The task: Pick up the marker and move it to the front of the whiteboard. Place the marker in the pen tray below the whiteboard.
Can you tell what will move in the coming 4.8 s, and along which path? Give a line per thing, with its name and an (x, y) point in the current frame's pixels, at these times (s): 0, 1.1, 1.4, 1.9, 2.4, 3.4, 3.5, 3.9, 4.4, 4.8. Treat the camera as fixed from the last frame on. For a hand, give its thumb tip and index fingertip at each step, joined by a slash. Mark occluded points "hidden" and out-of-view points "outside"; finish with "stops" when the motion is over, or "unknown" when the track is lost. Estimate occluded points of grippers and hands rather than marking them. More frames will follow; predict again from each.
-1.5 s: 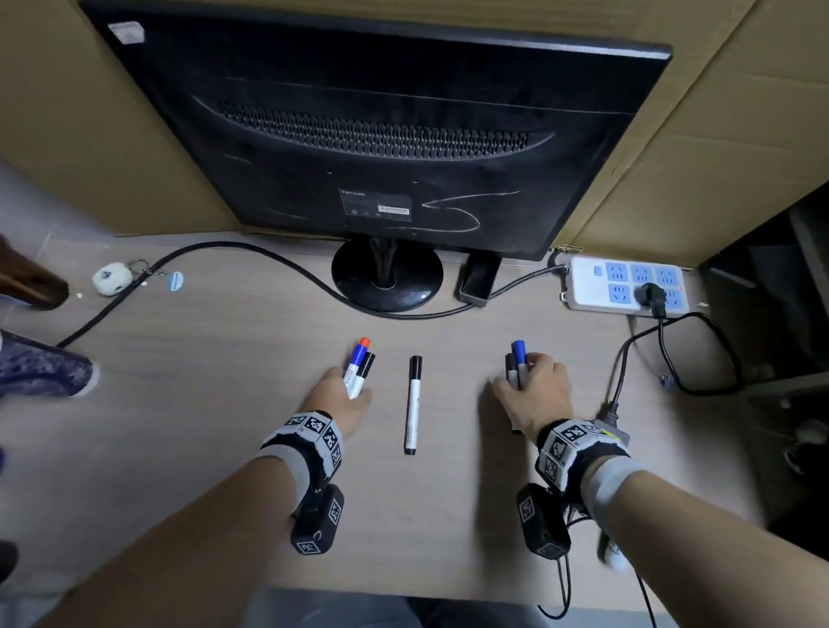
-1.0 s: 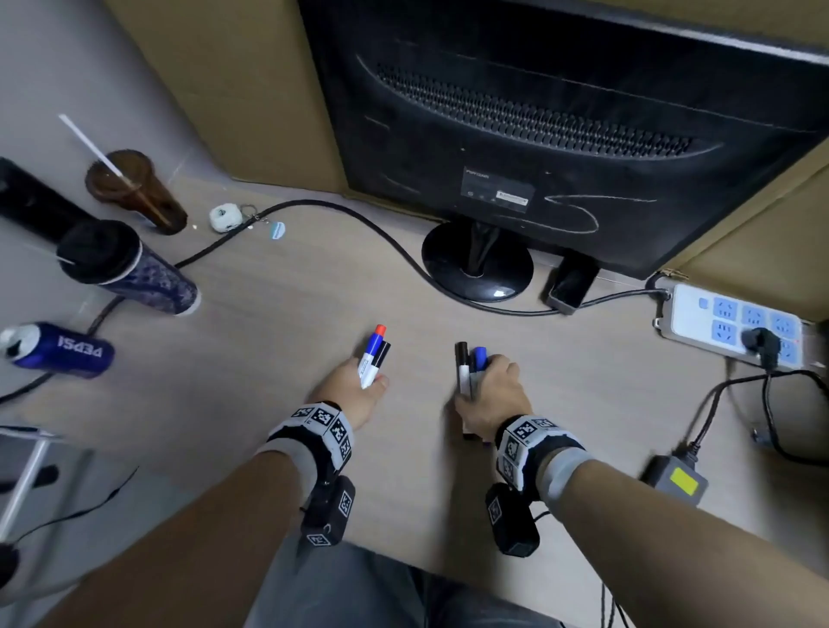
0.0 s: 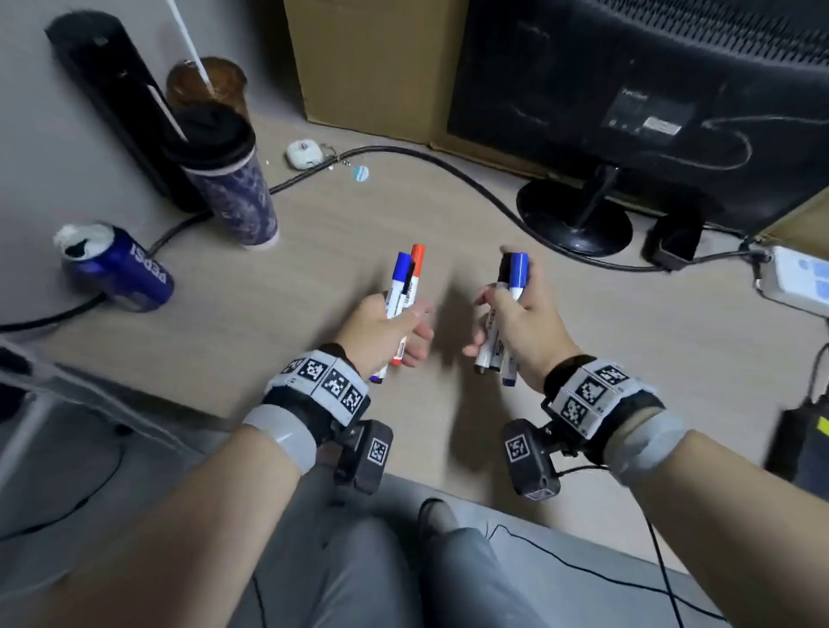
black-capped white marker: (491, 324) outside hidden hidden hidden hidden hidden hidden hidden hidden
black-capped white marker: (501, 330) outside hidden hidden hidden hidden hidden hidden hidden hidden
blue-capped white marker: (514, 317) outside hidden hidden hidden hidden hidden hidden hidden hidden
right hand: (488, 288)/(500, 249) outside unknown

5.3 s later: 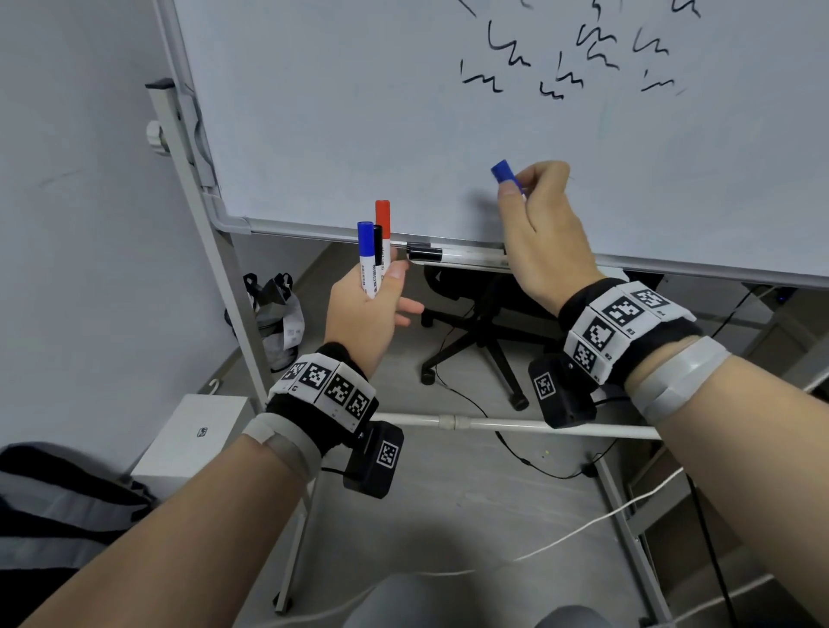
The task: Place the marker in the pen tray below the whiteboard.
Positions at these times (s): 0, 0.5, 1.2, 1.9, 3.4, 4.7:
blue-capped white marker: (514, 188) (455, 230) (451, 243) (476, 246) stops
red-capped white marker: (385, 242) (384, 243) (379, 238) (568, 198) hidden (589, 270)
black-capped white marker: (378, 262) (378, 260) (371, 258) (434, 262) (541, 302) (583, 255)
blue-capped white marker: (368, 267) (367, 267) (360, 264) (423, 276) (513, 293) (491, 309)
left hand: (398, 262)/(400, 250) (397, 262)/(396, 248) (391, 259)/(405, 258) (451, 260)/(462, 285) (553, 273)/(562, 296) (502, 265)/(502, 301)
right hand: (511, 185)/(518, 187) (449, 226)/(449, 219) (446, 223)/(441, 221) (566, 192)/(565, 187) (566, 262)/(556, 264) (575, 260)/(564, 245)

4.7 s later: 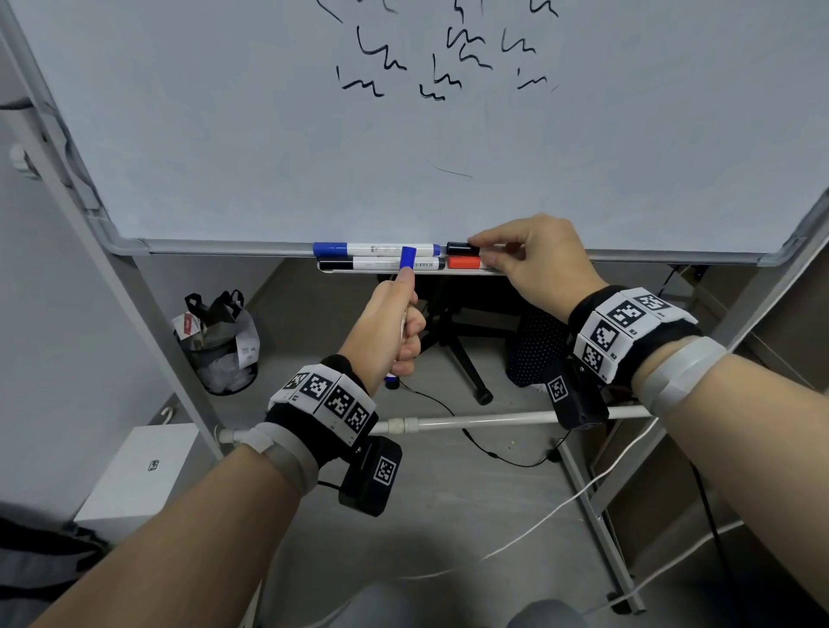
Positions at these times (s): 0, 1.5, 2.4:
blue-capped white marker: (402, 311) (520, 226) (488, 253)
left hand: (406, 266)/(414, 301) (444, 286)/(470, 289) (434, 295)/(448, 290)
right hand: (483, 255)/(472, 241) (511, 199)/(496, 172) (483, 254)/(473, 243)

